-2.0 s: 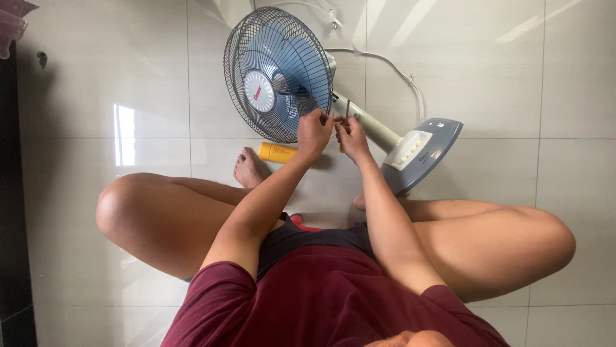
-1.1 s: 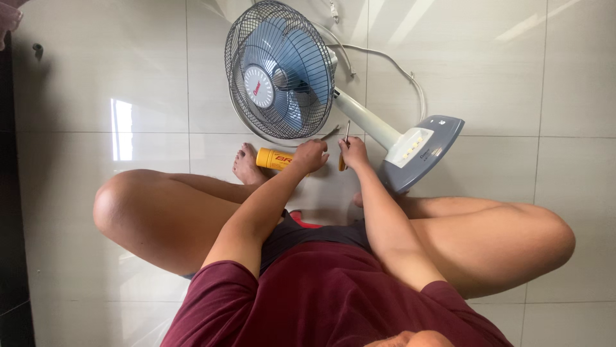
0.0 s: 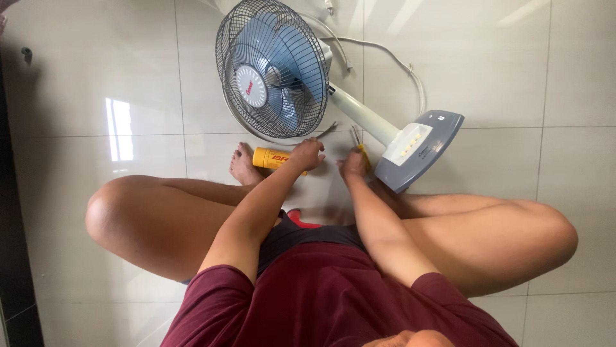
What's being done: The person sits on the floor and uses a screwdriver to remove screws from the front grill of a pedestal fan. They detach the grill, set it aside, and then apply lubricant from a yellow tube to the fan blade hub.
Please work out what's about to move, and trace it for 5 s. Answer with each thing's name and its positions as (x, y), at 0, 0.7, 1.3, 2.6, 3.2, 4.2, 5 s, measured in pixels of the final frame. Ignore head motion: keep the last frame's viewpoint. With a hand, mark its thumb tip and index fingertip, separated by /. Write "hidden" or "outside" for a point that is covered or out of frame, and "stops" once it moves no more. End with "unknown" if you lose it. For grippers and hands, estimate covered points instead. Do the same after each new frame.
white grill rim ring: (279, 144) (279, 144) (270, 84) (235, 86) (222, 89) (225, 110) (235, 97)
yellow tube container: (277, 159) (277, 159) (277, 159) (277, 159) (277, 159) (296, 166) (284, 154)
yellow tube cap: (259, 157) (259, 157) (259, 157) (259, 157) (259, 157) (278, 160) (273, 133)
left hand: (324, 157)/(322, 151) (311, 157)/(305, 152) (251, 126)/(242, 129) (208, 112)/(212, 117) (187, 112)/(192, 114) (186, 134)/(197, 136) (215, 121)/(210, 125)
right hand: (338, 161)/(351, 153) (330, 140)/(329, 142) (325, 122)/(338, 125) (298, 134)/(306, 136) (287, 134)/(297, 134) (309, 170)/(312, 154) (301, 155)/(301, 143)

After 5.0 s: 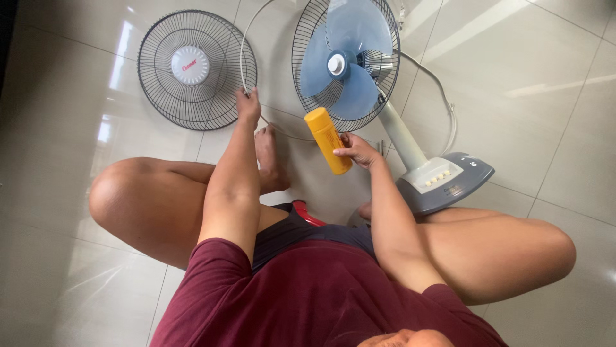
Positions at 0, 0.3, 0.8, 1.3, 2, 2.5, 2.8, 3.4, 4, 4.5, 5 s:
white grill rim ring: (279, 69) (291, 56) stops
yellow tube container: (330, 146) (318, 115) (319, 81) (266, 65) (260, 53) (260, 68) (261, 69) (268, 65) (281, 87) (294, 84) (295, 95)
yellow tube cap: (319, 120) (314, 82) (336, 46) (300, 59) (295, 46) (290, 54) (288, 54) (297, 47) (312, 48) (330, 53) (373, 20)
left hand: (254, 86)/(245, 87) (270, 64)/(276, 68) (337, 88)/(329, 57) (264, 89)/(267, 55) (265, 68)/(271, 39) (266, 84)/(273, 54) (267, 84)/(272, 57) (275, 80)/(280, 52) (293, 94)/(299, 76) (301, 98)/(313, 77) (302, 105)/(314, 80)
right hand: (334, 152)/(335, 140) (319, 127)/(332, 115) (338, 99)/(353, 92) (285, 45)/(304, 50) (284, 24)/(295, 28) (282, 30)/(287, 35) (281, 30)/(285, 35) (292, 23)/(295, 27) (298, 39)/(319, 31) (320, 43)/(339, 40) (355, 14)/(362, 15)

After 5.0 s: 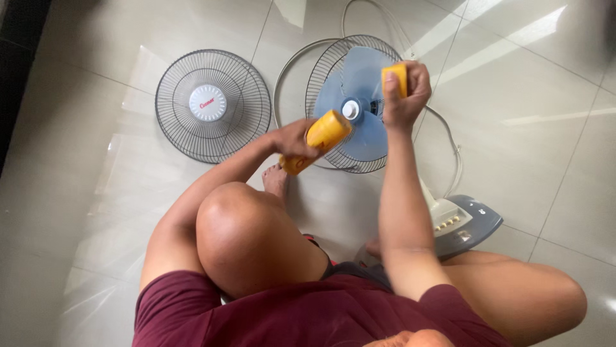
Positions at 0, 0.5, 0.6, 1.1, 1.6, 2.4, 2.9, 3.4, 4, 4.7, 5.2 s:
yellow tube container: (314, 143) (290, 127) (286, 125) (287, 122) (287, 123) (285, 130) stops
yellow tube cap: (395, 81) (387, 103) (390, 106) (348, 129) (353, 128) (536, 43) outside hidden hidden hidden outside
left hand: (322, 155)/(334, 131) (291, 143)/(293, 113) (293, 143)/(290, 114) (294, 141)/(289, 110) (293, 136)/(288, 112) (541, 68)/(596, 8) outside unknown
right hand: (380, 80)/(386, 80) (412, 89)/(380, 89) (414, 91)/(385, 91) (355, 127)/(355, 125) (359, 131)/(364, 129) (521, 53)/(526, 55) outside unknown

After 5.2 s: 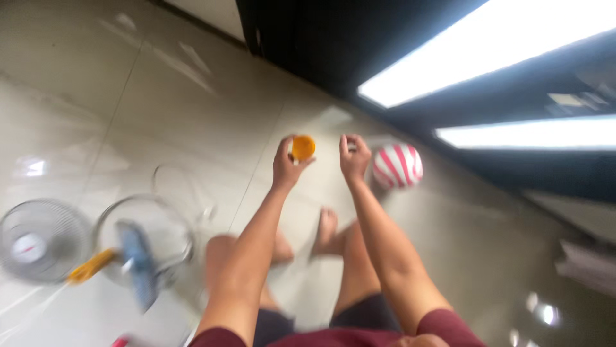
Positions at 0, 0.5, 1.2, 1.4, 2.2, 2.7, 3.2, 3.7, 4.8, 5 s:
yellow tube cap: (302, 147) (300, 123) (297, 123) (296, 121) (304, 133) outside outside outside outside outside
left hand: (314, 157)/(296, 134) (309, 130)/(296, 114) (305, 129)/(293, 114) (304, 127)/(290, 112) (321, 149)/(296, 115) outside/(297, 341) outside outside outside outside
right hand: (343, 135)/(344, 136) (318, 106)/(319, 102) (317, 105)/(318, 104) (316, 105)/(316, 104) (323, 132)/(328, 121) outside/(360, 307) outside outside outside outside

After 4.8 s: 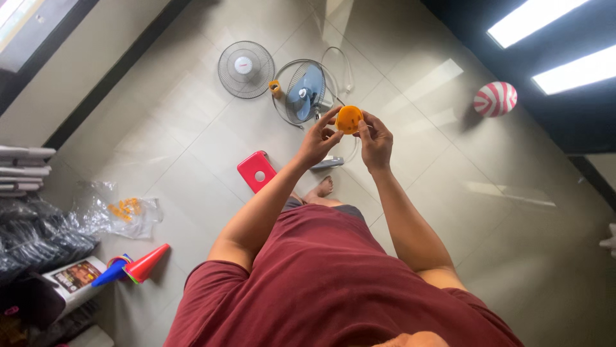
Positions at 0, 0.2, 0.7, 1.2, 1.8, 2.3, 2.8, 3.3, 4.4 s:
yellow tube cap: (349, 120) (341, 111) (315, 90) (236, 29) (204, 16) (250, 55) (258, 97) (262, 95) (268, 110)
left hand: (342, 135)/(341, 106) (334, 126)/(332, 96) (305, 96)/(307, 73) (229, 22)/(238, 13) (192, 13)/outside (238, 50)/(240, 41) (258, 91)/(248, 71) (255, 87)/(254, 78) (251, 93)/(250, 92)
right hand: (362, 121)/(361, 111) (353, 112)/(352, 103) (325, 88)/(325, 80) (214, 26)/outside (186, 10)/outside (239, 52)/(247, 27) (257, 99)/(256, 85) (257, 97)/(261, 86) (283, 91)/(284, 83)

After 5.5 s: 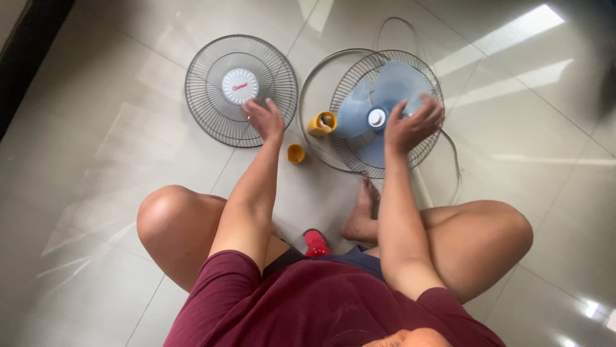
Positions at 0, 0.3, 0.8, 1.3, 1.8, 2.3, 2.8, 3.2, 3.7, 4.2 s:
pedestal fan with blue blades: (387, 127) (392, 130) (396, 130) (431, 108) (465, 90) (461, 77) (447, 57) (451, 66) (445, 63) (441, 81)
left hand: (268, 99)/(254, 100) (334, 81)/(331, 81) (350, 101)/(336, 85) (362, 55)/(353, 47) (393, 20)/outside (421, 0)/outside unknown
right hand: (405, 101)/(421, 97) (437, 94)/(442, 92) (464, 97)/(463, 94) (554, 84)/(548, 76) (609, 98)/(606, 84) (576, 105)/(578, 89) (588, 62)/(589, 47) (584, 75)/(583, 60) (578, 70)/(580, 54) (554, 112)/(556, 98)

